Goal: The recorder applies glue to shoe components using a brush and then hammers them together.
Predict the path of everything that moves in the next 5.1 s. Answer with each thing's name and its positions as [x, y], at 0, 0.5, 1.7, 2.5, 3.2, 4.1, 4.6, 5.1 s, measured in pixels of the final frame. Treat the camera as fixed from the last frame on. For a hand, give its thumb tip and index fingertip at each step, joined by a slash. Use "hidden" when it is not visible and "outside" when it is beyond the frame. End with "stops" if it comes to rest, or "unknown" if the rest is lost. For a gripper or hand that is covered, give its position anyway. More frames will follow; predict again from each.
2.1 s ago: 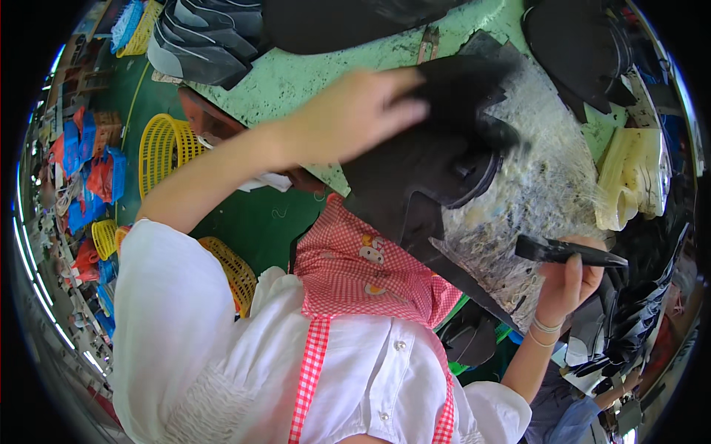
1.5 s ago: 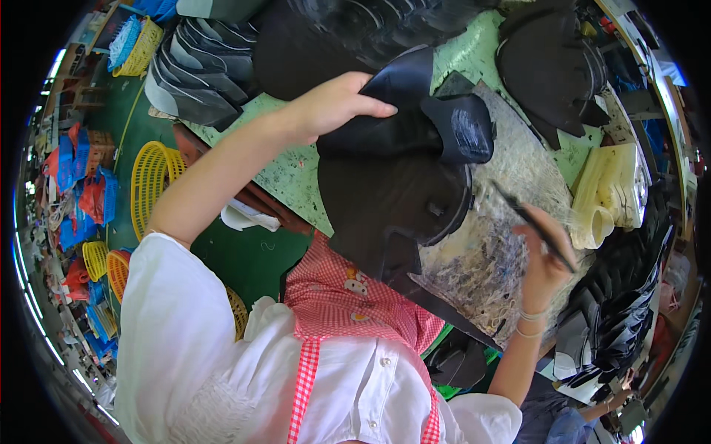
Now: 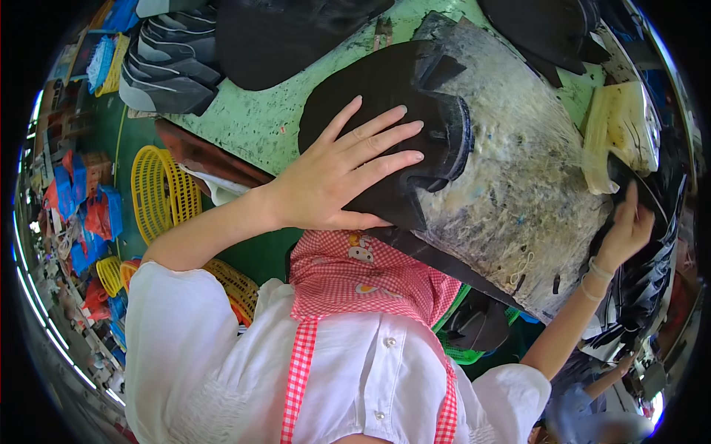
black glue brush: [635, 185] [521, 151] [555, 220] [620, 176] [524, 146] [459, 64] [471, 208] [556, 196]
black shoe upper piece: [383, 128] [383, 128] [383, 135] [313, 21] [270, 56] stops
black shoe upper piece: hidden hidden hidden [385, 137] [385, 137] [385, 137] [385, 137] [395, 65]
left hand: [375, 223]/[419, 157] [380, 222]/[400, 154] [364, 174]/[381, 136] [287, 40]/[297, 30] [365, 188]/[394, 130] [359, 206]/[370, 158] [357, 202]/[370, 158] [381, 52]/[378, 43]
right hand: [624, 182]/[622, 191] [492, 142]/[492, 134] [545, 229]/[547, 213] [614, 186]/[615, 178] [539, 143]/[541, 142] [452, 72]/[458, 61] [471, 222]/[467, 202] [549, 193]/[553, 176]

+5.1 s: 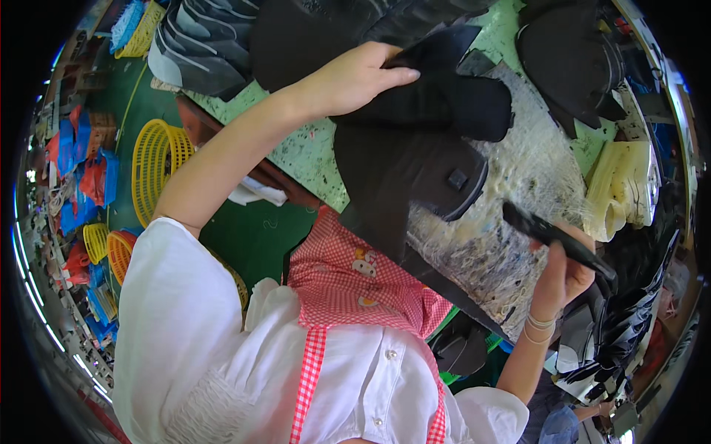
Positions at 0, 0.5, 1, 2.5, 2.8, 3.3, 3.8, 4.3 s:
black glue brush: [558, 240] [590, 217] [606, 237] [449, 241] [522, 267] [559, 177] [638, 236] hidden
black shoe upper piece: [433, 94] [423, 84] [294, 52] [291, 70] [291, 70] [291, 70] [291, 70] hidden
black shoe upper piece: [402, 178] [402, 178] [402, 178] [402, 178] [413, 161] [435, 85] [406, 48] [288, 52]
left hand: [425, 81]/[420, 69] [403, 69]/[404, 64] [373, 134]/[379, 70] [356, 207]/[387, 178] [356, 197]/[402, 181] [438, 53]/[421, 64] [364, 29]/[370, 36] [364, 110]/[358, 49]
right hand: [552, 237]/[558, 223] [577, 229]/[581, 214] [600, 231]/[595, 239] [460, 250]/[455, 235] [522, 269]/[523, 264] [538, 175]/[542, 150] [627, 239]/[626, 238] [589, 179]/[586, 183]

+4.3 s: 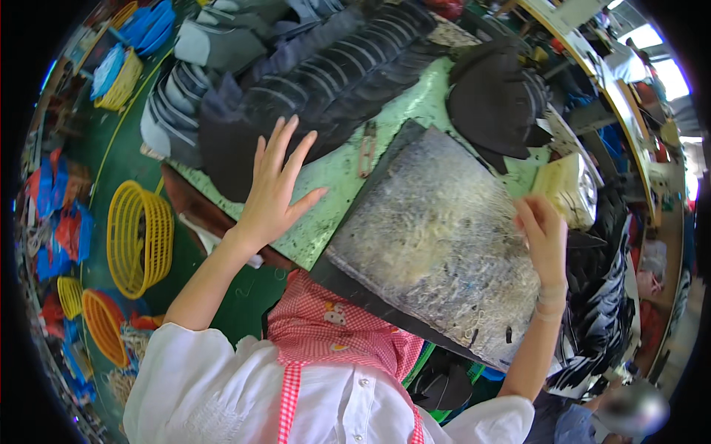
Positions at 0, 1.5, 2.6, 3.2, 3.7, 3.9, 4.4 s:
black glue brush: hidden hidden [580, 243] [580, 243] [571, 234] [569, 231] [555, 246]
stack of black shoe upper pieces: [497, 105] [492, 115] [416, 130] [337, 185] [350, 227] [357, 218] [365, 236]
left hand: [322, 183]/[315, 131] [476, 79]/[460, 64] [414, 135]/[449, 89] [344, 90]/[359, 69] [379, 205]/[392, 180] [386, 199]/[404, 185] [362, 229]/[393, 211]
right hand: [523, 204]/[522, 208] [517, 109]/[539, 94] [436, 156]/[482, 100] [503, 192]/[497, 178] [581, 229]/[579, 231] [567, 228]/[571, 232] [556, 248]/[558, 237]

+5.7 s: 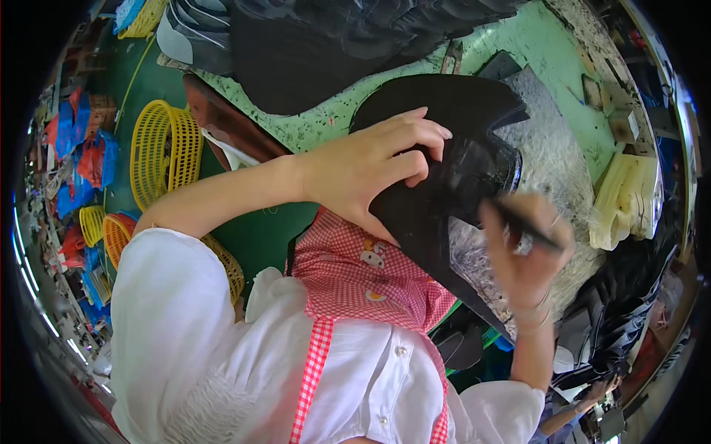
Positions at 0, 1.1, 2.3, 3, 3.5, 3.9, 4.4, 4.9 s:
black glue brush: [522, 224] [563, 189] [626, 241] [571, 166] [544, 228] [489, 236] [463, 282] [565, 229]
black shoe upper piece: [435, 166] [441, 83] [548, 19] stops
black shoe upper piece: hidden [434, 162] [434, 162] [434, 162] [434, 162] [434, 162] [434, 162] [460, 81]
left hand: [393, 236]/[409, 183] [426, 78]/[432, 66] [430, 146]/[453, 141] [382, 225]/[438, 192] [379, 216]/[436, 189] [385, 217]/[422, 175] [388, 211]/[419, 169] [445, 91]/[451, 67]
right hand: [488, 176]/[503, 172] [556, 181]/[561, 155] [623, 246]/[626, 245] [546, 176]/[554, 174] [517, 241]/[522, 236] [491, 207]/[498, 191] [480, 282]/[476, 268] [554, 231]/[568, 216]

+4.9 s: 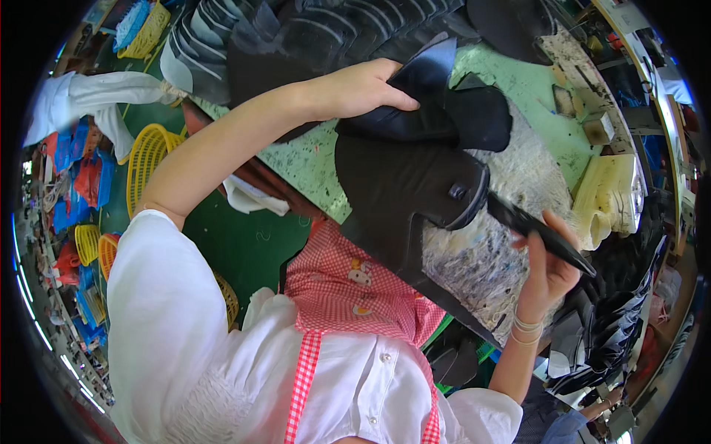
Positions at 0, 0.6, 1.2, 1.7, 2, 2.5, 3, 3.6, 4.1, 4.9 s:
black glue brush: [540, 233] [589, 251] [565, 237] [493, 254] [507, 153] [538, 149] [549, 256] [514, 212] [606, 252] [517, 198]
black shoe upper piece: [431, 105] outside [503, 47] [503, 47] [503, 47] [503, 47] [503, 47] [503, 47] [503, 47] hidden
black shoe upper piece: [402, 189] [402, 189] [402, 189] [402, 189] [402, 189] [402, 189] [423, 162] [424, 110] [493, 4] [489, 57]
left hand: [417, 115]/[424, 93] [459, 2]/[457, 2] [374, 228]/[412, 197] [376, 247]/[423, 210] [376, 244]/[408, 204] [377, 243]/[390, 200] [373, 198]/[422, 178] [413, 104]/[418, 96] [455, 9]/outside [367, 234]/[422, 203]
right hand: [530, 236]/[541, 220] [581, 253]/[588, 243] [556, 229]/[559, 233] [482, 245]/[486, 233] [492, 195]/[498, 188] [522, 152]/[524, 154] [547, 263]/[551, 255] [509, 210]/[512, 186] [599, 255]/[601, 250] [507, 212]/[512, 202]

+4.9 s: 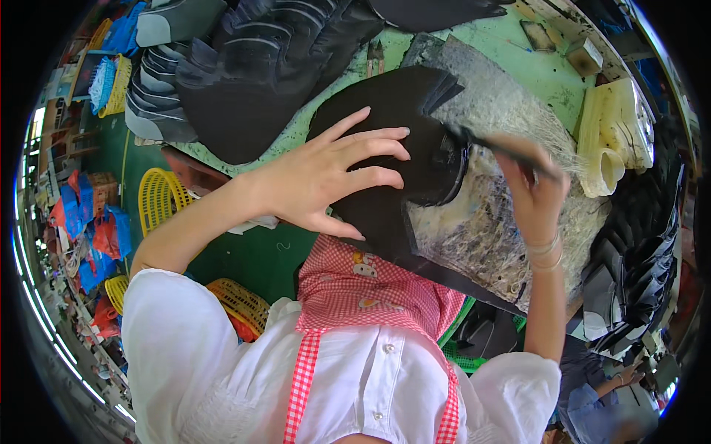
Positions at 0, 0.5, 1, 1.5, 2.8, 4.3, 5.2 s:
black glue brush: [509, 153] [442, 214] [445, 271] [630, 183] [631, 199] [504, 201] [521, 213]
black shoe upper piece: [387, 153] [387, 153] [387, 153] [393, 150] outside [396, 12] [396, 12]
black shoe upper piece: hidden hidden hidden hidden [381, 156] [381, 156] [394, 84]
left hand: [354, 229]/[399, 185] [361, 224]/[377, 178] [358, 220]/[372, 177] [358, 140]/[381, 112] [457, 10]/outside [345, 213]/[359, 181] [383, 74]/[385, 68]
right hand: [501, 172]/[504, 160] [435, 179]/[436, 164] [466, 259]/[463, 255] [627, 187]/[626, 198] [628, 200]/[623, 204] [493, 197]/[495, 192] [514, 207]/[512, 193]

